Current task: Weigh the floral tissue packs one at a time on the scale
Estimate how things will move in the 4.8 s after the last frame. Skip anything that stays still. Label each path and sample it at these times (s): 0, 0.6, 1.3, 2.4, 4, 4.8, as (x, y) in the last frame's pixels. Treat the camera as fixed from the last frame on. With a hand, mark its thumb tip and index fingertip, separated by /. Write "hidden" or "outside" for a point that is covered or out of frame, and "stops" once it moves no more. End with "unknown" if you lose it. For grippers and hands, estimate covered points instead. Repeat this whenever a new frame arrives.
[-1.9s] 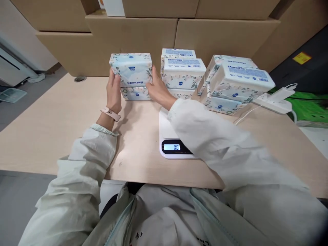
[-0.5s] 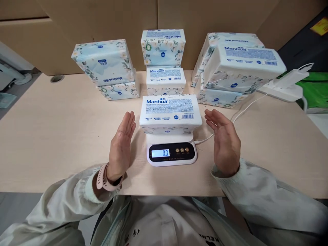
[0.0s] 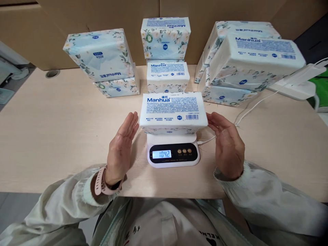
floral tissue pack: (173, 113) (173, 113) (173, 113) (173, 113) (103, 101) (104, 101)
left hand: (117, 131)/(133, 114) (117, 132)/(135, 116) (118, 132)/(135, 116) (119, 134)/(136, 117) (86, 103)/(72, 93) unknown
right hand: (221, 129)/(213, 115) (221, 129)/(211, 116) (223, 130)/(209, 118) (224, 131)/(209, 120) (124, 114)/(125, 113) (189, 73)/(174, 77)

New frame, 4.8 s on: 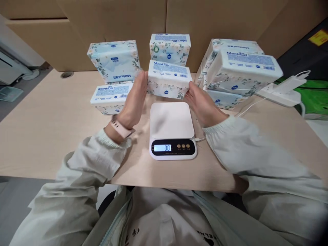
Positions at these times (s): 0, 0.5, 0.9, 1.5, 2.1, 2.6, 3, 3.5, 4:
floral tissue pack: (169, 80) (173, 108) (174, 107) (174, 107) (174, 107) (174, 107) (174, 107) (174, 107) (125, 80)
right hand: (189, 77)/(177, 81) (205, 128)/(201, 109) (215, 124)/(208, 113) (214, 124)/(206, 116) (214, 124)/(207, 116) (214, 124)/(206, 115) (213, 124)/(206, 115) (206, 129)/(204, 111) (156, 123)/(152, 84)

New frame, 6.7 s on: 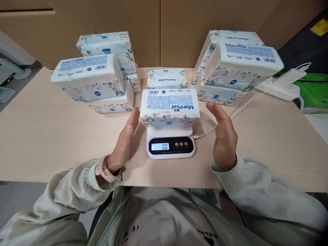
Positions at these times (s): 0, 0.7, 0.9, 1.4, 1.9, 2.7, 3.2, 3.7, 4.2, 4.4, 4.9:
floral tissue pack: (170, 107) (170, 107) (170, 107) (170, 107) (170, 107) (170, 106) (125, 117) (100, 115) (102, 111) (106, 104) (112, 95)
left hand: (130, 123)/(141, 103) (126, 120)/(145, 105) (125, 120)/(145, 105) (124, 120)/(144, 106) (122, 118)/(143, 104) (124, 123)/(141, 104) (110, 142)/(102, 125) (103, 127)/(81, 115) (68, 94)/(92, 97) (76, 85)/(97, 88) (101, 71)/(112, 69)
right hand: (215, 126)/(214, 105) (224, 121)/(213, 105) (225, 121)/(212, 106) (222, 121)/(207, 109) (224, 120)/(208, 108) (217, 120)/(203, 106) (158, 149)/(151, 114) (124, 135)/(122, 126) (124, 132)/(123, 126) (124, 120)/(121, 111) (185, 79)/(188, 61)

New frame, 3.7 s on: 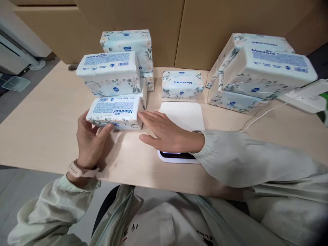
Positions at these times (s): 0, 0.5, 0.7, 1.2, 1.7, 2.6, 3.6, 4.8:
floral tissue pack: (115, 113) (119, 109) (123, 102) (131, 104) stops
floral tissue pack: (182, 85) (182, 85) (182, 85) (182, 85) (190, 69) (115, 77) stops
left hand: (117, 124)/(97, 111) (90, 91)/(109, 95) (97, 82)/(114, 86) (129, 71)/(136, 69) (152, 76)/(168, 71) (143, 121)/(153, 104) (143, 123)/(156, 105) (145, 123)/(157, 104)
right hand: (139, 135)/(136, 125) (140, 132)/(137, 125) (140, 120)/(136, 110) (207, 84)/(210, 64) (219, 84)/(213, 59) (235, 131)/(228, 114) (237, 129)/(226, 115) (231, 131)/(222, 115)

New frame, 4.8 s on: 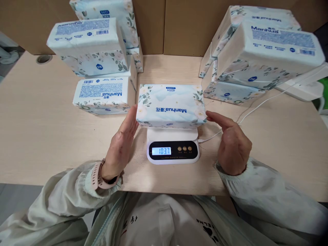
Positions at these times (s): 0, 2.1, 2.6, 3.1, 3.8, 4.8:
floral tissue pack: (269, 51) (180, 108) stops
left hand: (123, 129)/(138, 104) (138, 142)/(148, 103) (112, 124)/(137, 103) (114, 122)/(140, 103) (113, 124)/(140, 105) (111, 125)/(140, 105)
right hand: (223, 130)/(213, 112) (216, 140)/(215, 108) (243, 125)/(231, 109) (243, 128)/(226, 114) (238, 127)/(224, 114) (244, 130)/(224, 116)

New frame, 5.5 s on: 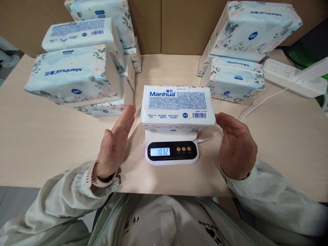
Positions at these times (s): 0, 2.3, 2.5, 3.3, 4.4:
floral tissue pack: (234, 79) (226, 79) (225, 73) (172, 109) (172, 109)
right hand: (245, 130)/(222, 116) (262, 77)/(251, 76) (260, 86)/(256, 70) (188, 59)/(186, 53) (242, 117)/(221, 110)

